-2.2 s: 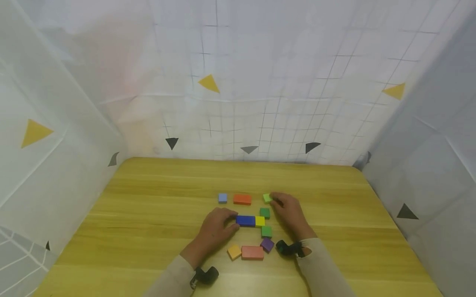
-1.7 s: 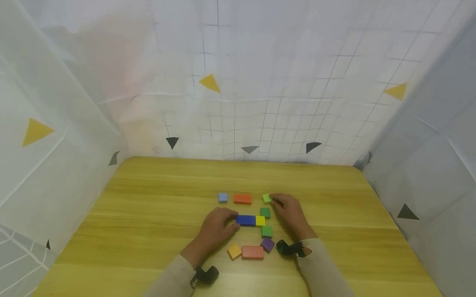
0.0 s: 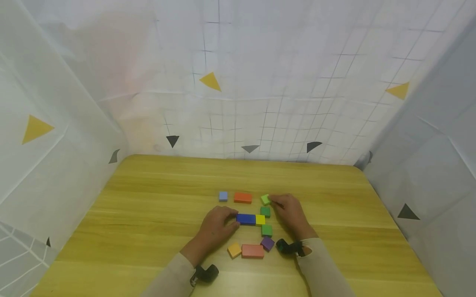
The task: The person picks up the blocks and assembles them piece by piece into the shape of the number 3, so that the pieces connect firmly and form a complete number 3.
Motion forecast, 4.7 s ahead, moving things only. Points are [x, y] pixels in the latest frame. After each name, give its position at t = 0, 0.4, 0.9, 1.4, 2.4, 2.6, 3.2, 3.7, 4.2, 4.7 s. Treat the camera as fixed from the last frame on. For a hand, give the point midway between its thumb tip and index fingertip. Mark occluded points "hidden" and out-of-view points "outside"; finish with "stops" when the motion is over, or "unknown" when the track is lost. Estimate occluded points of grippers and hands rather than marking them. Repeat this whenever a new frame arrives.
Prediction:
left hand: [244, 218] [244, 218] [244, 218] [244, 218] [244, 216] [243, 215] [241, 204] [241, 201] [240, 195] [245, 195]

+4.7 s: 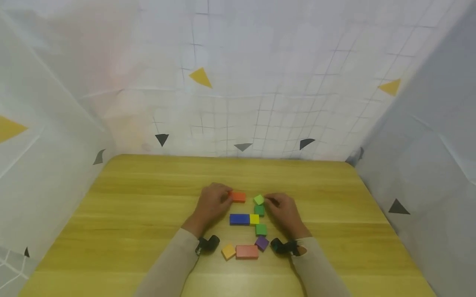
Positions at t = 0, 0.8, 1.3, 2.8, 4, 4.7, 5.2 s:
red-orange rectangular block: [237, 197] [239, 196] [243, 194] stops
left hand: [238, 195] [239, 194] [243, 193] [248, 193] [245, 191] [236, 189] [232, 190]

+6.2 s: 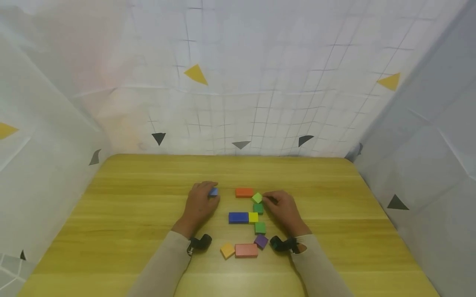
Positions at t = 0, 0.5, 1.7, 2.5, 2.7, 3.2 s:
light blue square block: [213, 192] [214, 192] [222, 194] [226, 195] stops
left hand: [223, 190] [222, 191] [230, 194] [235, 194] stops

